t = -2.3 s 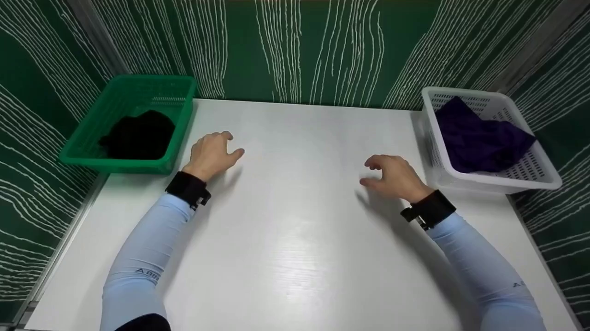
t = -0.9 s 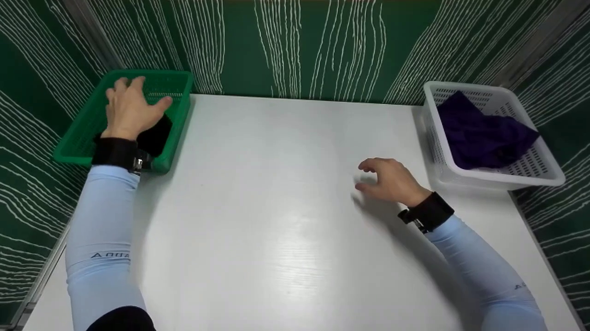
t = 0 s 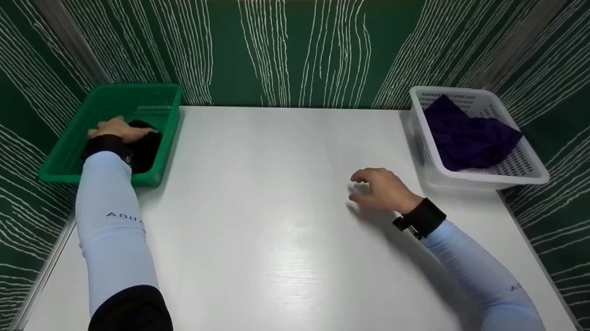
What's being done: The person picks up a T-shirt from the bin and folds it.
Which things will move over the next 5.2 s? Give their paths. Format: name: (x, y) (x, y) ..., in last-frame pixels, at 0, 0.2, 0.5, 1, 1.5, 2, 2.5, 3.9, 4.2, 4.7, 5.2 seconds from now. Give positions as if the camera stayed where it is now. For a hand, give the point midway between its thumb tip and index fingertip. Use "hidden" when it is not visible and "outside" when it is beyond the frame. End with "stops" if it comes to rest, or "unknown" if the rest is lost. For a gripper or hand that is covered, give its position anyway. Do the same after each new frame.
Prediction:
black T-shirt: (141, 147) (141, 146) (143, 141) (147, 141) (151, 141) (147, 144) (150, 128) (259, 147) (269, 150) (280, 156) (290, 155)
left hand: (150, 121) (151, 130) (149, 143) unknown
right hand: (362, 187) (360, 188) (358, 188) (356, 189) (356, 190) (356, 190) (355, 189) (333, 185) (333, 179) (322, 167) (315, 148)

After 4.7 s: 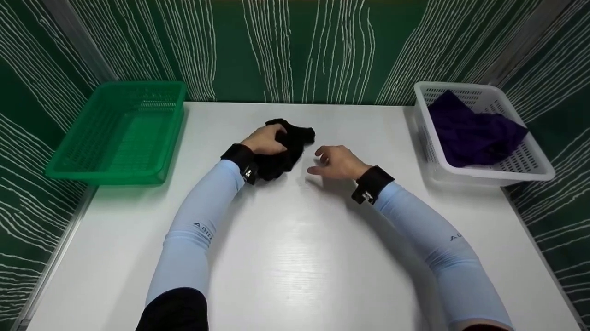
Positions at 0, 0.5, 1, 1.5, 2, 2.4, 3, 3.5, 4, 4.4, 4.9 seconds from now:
black T-shirt: (282, 152) (294, 150) (298, 129) (306, 130) (314, 139) (316, 145) (313, 133) (316, 147) (303, 121) (304, 139) (309, 146)
left hand: (298, 138) (306, 132) (276, 121) (278, 124) (314, 138) (320, 150) (297, 137) (288, 150) (239, 112) (259, 124) (257, 123)
right hand: (324, 162) (318, 144) (353, 116) (349, 127) (346, 141) (337, 137) (345, 93) (342, 139) (384, 120) (350, 175) (349, 179)

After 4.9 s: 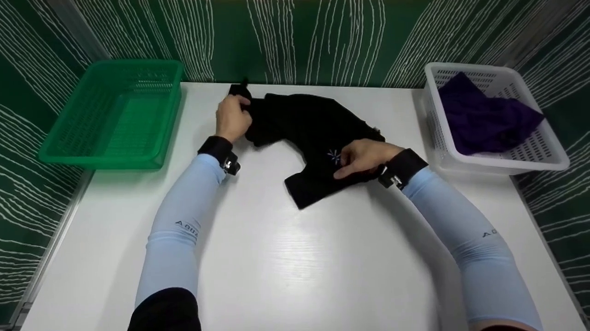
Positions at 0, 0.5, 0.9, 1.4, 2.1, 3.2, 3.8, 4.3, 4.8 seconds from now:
black T-shirt: (312, 131) (305, 128) (307, 130) (296, 128) (306, 137) (315, 139) (309, 159) (305, 76) (295, 151)
left hand: (258, 106) (240, 106) (253, 121) (232, 106) (238, 143) (298, 152) (280, 163) (257, 47) (266, 168)
right hand: (353, 166) (374, 148) (360, 137) (376, 123) (364, 143) (362, 140) (363, 169) (381, 52) (358, 175)

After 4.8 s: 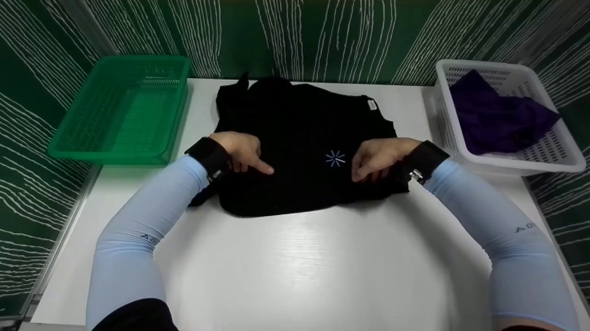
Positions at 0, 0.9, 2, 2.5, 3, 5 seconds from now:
black T-shirt: (302, 149) (306, 173) (311, 163) (313, 168) (320, 167) (313, 175)
left hand: (273, 166) (245, 121) (236, 135) (249, 118) (281, 128) (250, 136)
right hand: (366, 174) (384, 124) (410, 130) (404, 136) (404, 137) (396, 141)

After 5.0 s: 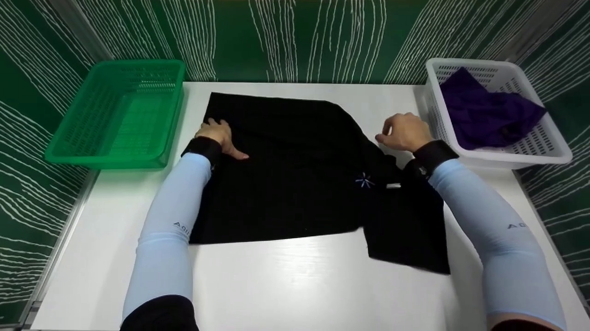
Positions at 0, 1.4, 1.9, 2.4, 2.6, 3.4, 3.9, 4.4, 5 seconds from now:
black T-shirt: (309, 173) (312, 165) (312, 166) (314, 165) (311, 162) (311, 162) (308, 166) (308, 164) (310, 154)
right hand: (390, 139) (416, 93) (394, 114) (415, 86) (391, 111) (410, 225) (406, 246) (428, 230) (412, 174)

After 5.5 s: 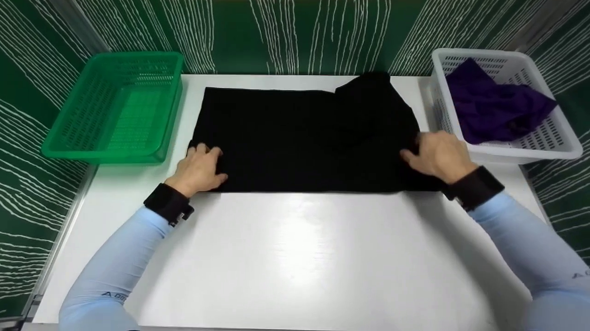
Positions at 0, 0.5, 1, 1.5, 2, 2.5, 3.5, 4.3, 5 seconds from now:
left hand: (231, 157) (240, 167) (250, 163) (249, 161) (248, 161) (300, 167) (255, 161) (234, 160) (228, 173)
right hand: (422, 144) (434, 177) (415, 140) (418, 138) (448, 185) (404, 172) (422, 166) (356, 152) (397, 156)

